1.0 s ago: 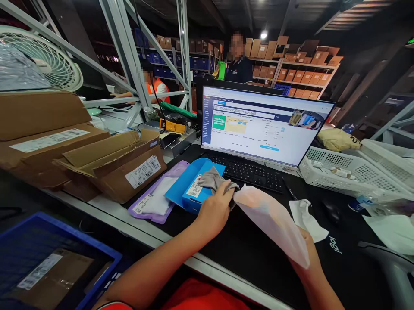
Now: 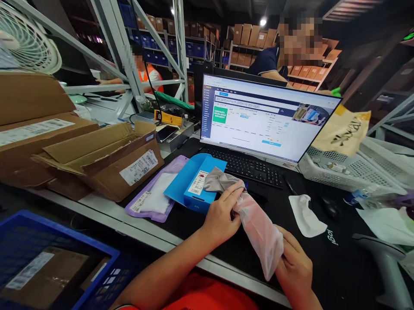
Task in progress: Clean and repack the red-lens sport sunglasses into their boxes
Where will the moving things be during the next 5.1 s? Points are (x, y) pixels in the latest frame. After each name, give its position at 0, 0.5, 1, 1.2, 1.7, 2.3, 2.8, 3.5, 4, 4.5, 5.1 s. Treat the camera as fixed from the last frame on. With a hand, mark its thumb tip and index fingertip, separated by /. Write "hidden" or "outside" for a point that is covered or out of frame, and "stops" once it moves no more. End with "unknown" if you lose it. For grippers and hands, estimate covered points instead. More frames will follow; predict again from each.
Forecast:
red-lens sunglasses in translucent white sleeve: (260, 231) (270, 229) (252, 228) (250, 228) (262, 230) hidden hidden hidden hidden hidden hidden
grey drawstring pouch: (221, 182) (225, 184) (224, 185) (224, 184) (238, 193) (241, 204) (250, 195) (251, 193) (260, 195) (258, 202) (263, 179)
left hand: (234, 211)/(245, 188) (237, 219)/(247, 187) (224, 214)/(236, 206) (225, 214)/(238, 197) (241, 226)/(262, 210) (257, 245)/(279, 239) (242, 225)/(244, 221) (236, 214)/(235, 228) (224, 218)/(217, 234) (235, 229)/(227, 240) (244, 197)/(245, 200)
right hand: (274, 243)/(265, 236) (267, 239)/(265, 232) (270, 239)/(260, 229) (268, 241)/(256, 230) (269, 231)/(262, 224) (261, 221)/(254, 224) (264, 206)/(261, 211) (267, 205)/(268, 210) (308, 196)/(305, 195) (317, 188)/(318, 183) (271, 197)/(283, 168)

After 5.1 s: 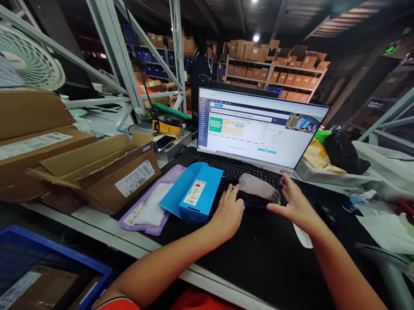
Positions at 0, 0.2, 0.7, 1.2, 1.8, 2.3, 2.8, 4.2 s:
grey drawstring pouch: (259, 188) (246, 189) (304, 179) (281, 190) (231, 211) (233, 218) (239, 221) (252, 222)
black glasses case: (252, 208) (252, 208) (252, 208) (252, 208) (252, 208) (235, 228) (234, 228) (266, 223)
left hand: (240, 206)/(241, 209) (236, 196)/(237, 201) (231, 219)/(236, 214) (239, 251)/(244, 252) (227, 247)/(239, 242) (233, 239)/(234, 232) (229, 243)/(230, 233) (243, 244)/(250, 203)
right hand: (267, 206)/(279, 175) (258, 215)/(245, 181) (298, 188)/(300, 173) (273, 196)/(280, 179) (245, 211)/(242, 209) (244, 227)/(237, 209) (241, 235)/(241, 217) (267, 240)/(260, 216)

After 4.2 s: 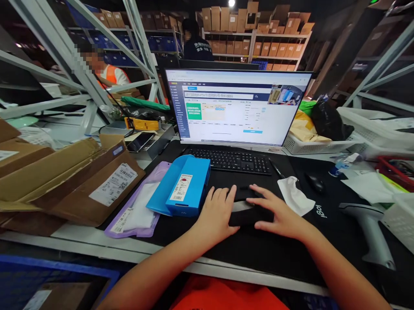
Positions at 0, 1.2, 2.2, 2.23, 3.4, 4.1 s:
black glasses case: (246, 211) (258, 185) (216, 229) (216, 228) (212, 194) (228, 217)
left hand: (236, 228)/(238, 188) (247, 206)/(225, 179) (214, 210)/(240, 205) (215, 210)/(240, 205) (212, 184)/(217, 179) (239, 215)/(227, 181)
right hand: (257, 220)/(249, 199) (264, 196)/(269, 179) (233, 200)/(222, 182) (235, 200)/(224, 181) (249, 220)/(260, 233) (247, 174)/(240, 153)

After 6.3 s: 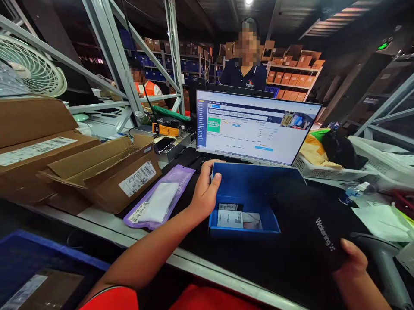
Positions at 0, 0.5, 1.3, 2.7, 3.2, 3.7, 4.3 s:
black glasses case: (312, 226) (302, 244) (244, 207) hidden hidden hidden hidden
blue sunglasses box: (249, 202) (244, 185) (242, 194) (253, 224) (249, 227) (251, 226) (249, 209)
left hand: (219, 170)/(222, 163) (210, 162)/(214, 155) (228, 160)/(234, 155) (219, 234)/(214, 212) (213, 241)/(216, 214) (229, 231)/(215, 191) (228, 228)/(227, 193)
right hand: (333, 233)/(320, 233) (327, 268)/(328, 222) (252, 197)/(247, 194) (280, 246)/(271, 229) (275, 245)/(265, 233) (297, 241)/(292, 205) (265, 226)/(271, 224)

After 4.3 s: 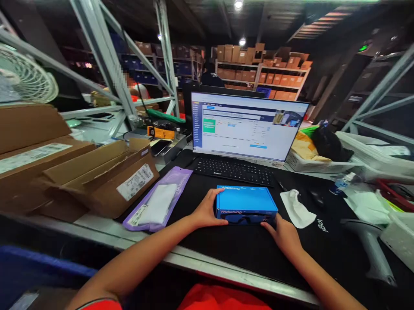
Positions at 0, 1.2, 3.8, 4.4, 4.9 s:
blue sunglasses box: (246, 205) (223, 188) (229, 196) stops
grey barcode scanner: (371, 244) hidden (228, 220) hidden hidden
purple zip bag with white contents: (158, 200) (158, 200) (169, 171) (169, 173) (171, 197)
left hand: (227, 225)/(224, 191) (208, 204)/(220, 199) (167, 179)/(161, 177) (170, 179)/(163, 179) (166, 192)/(162, 193)

